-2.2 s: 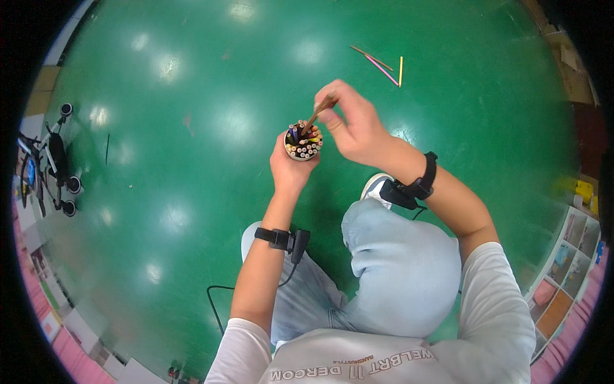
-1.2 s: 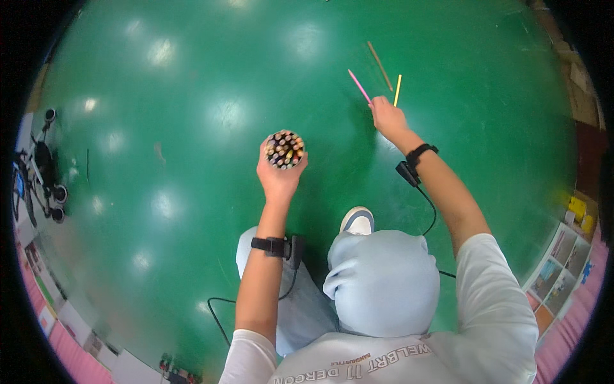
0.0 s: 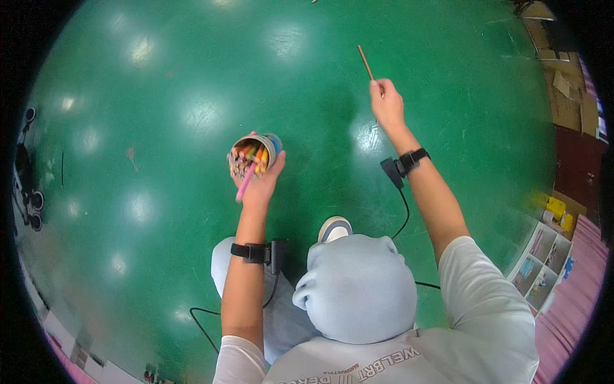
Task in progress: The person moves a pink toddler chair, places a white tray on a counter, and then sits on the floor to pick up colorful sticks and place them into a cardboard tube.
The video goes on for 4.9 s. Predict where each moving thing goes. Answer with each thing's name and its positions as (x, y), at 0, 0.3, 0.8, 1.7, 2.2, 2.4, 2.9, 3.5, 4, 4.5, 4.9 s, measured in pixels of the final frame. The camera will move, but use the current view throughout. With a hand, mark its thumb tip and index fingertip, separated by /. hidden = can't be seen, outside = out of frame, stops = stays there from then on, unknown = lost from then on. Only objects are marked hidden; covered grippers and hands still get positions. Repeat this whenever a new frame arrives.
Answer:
cardboard tube of colored pencils: (255, 155) (255, 156) (280, 145) (281, 142) (270, 143) (267, 145) (267, 147) (265, 144) (264, 138) (265, 138) (264, 143)
yellow pencil: (384, 96) (385, 96) (329, 104) (288, 107) (288, 107) (283, 110) (246, 110) hidden hidden hidden hidden
light brown pencil: (366, 65) (366, 65) (366, 65) (366, 65) (366, 65) (366, 65) (366, 65) (366, 65) (363, 67) (293, 118) (265, 138)
left hand: (284, 155)/(256, 136) (284, 155)/(259, 142) (297, 155)/(273, 134) (293, 150)/(273, 133) (286, 152)/(264, 137) (285, 154)/(263, 138) (283, 156)/(261, 140) (279, 150)/(257, 135) (282, 146)/(259, 129) (280, 150)/(257, 130) (281, 156)/(257, 130)
right hand: (372, 89)/(375, 88) (383, 98)/(389, 103) (323, 107)/(322, 104) (309, 81)/(317, 86) (295, 109)/(306, 109) (296, 123)/(306, 122) (316, 112)/(316, 113) (268, 133)/(269, 114) (357, 72)/(365, 77) (275, 138)/(274, 129) (256, 163)/(257, 152)

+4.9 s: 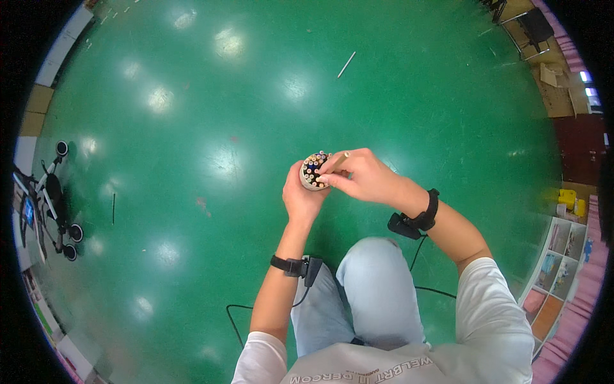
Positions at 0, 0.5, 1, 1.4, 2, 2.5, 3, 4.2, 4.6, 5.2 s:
cardboard tube of colored pencils: (315, 172) (287, 161) (278, 124) (266, 59) (231, 50) outside hidden hidden hidden hidden
gray pencil: (346, 64) (346, 64) (346, 64) (346, 64) (352, 31) hidden hidden hidden hidden hidden
left hand: (329, 182)/(307, 162) (305, 168)/(279, 149) (301, 136)/(280, 126) (290, 69)/(274, 50) (249, 59)/(237, 43) outside unknown
right hand: (325, 184)/(324, 176) (407, 106)/(403, 113) (387, 98)/(387, 104) (370, 89)/(371, 98) (356, 77)/(359, 82) outside unknown

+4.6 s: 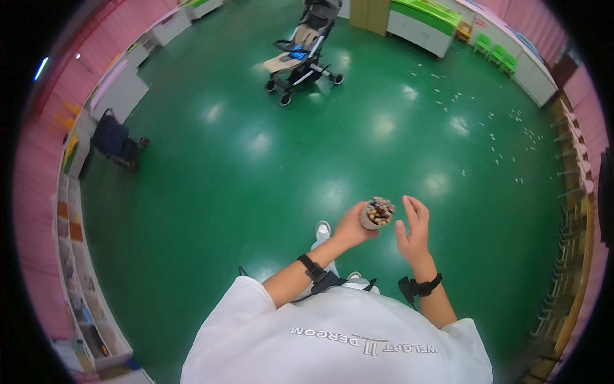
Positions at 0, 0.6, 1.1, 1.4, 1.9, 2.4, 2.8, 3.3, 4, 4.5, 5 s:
cardboard tube of colored pencils: (376, 214) (242, 255) (176, 248) (181, 230) (193, 169) (211, 144) (233, 134) (241, 147) (249, 107) (264, 75) (322, 39)
dark green pencil: (309, 149) (309, 149) (309, 149) (309, 149) (309, 149) (309, 149) (309, 149) (309, 160) (278, 101) (273, 50) hidden
left hand: (377, 232)/(374, 208) (259, 264)/(244, 251) (191, 251)/(184, 247) (196, 227)/(189, 223) (206, 168)/(196, 165) (224, 144)/(214, 141) (243, 136)/(237, 132) (248, 150)/(244, 144) (251, 112)/(247, 105) (264, 79)/(265, 71) (323, 44)/(321, 39)
right hand: (401, 220)/(403, 201) (330, 231)/(329, 222) (263, 212)/(266, 206) (286, 179)/(287, 179) (315, 154)/(315, 157) (316, 145)/(318, 150) (312, 149)/(315, 150) (310, 164)/(314, 162) (282, 99)/(285, 99) (275, 40)/(278, 41) (324, 20)/(327, 18)

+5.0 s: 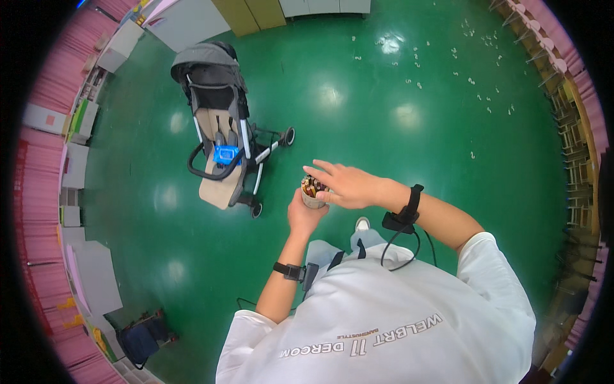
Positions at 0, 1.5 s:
cardboard tube of colored pencils: (314, 192) (254, 42)
left hand: (327, 206)/(311, 191) (265, 39)/(255, 43)
right hand: (321, 196)/(311, 171) (323, 0)/(323, 3)

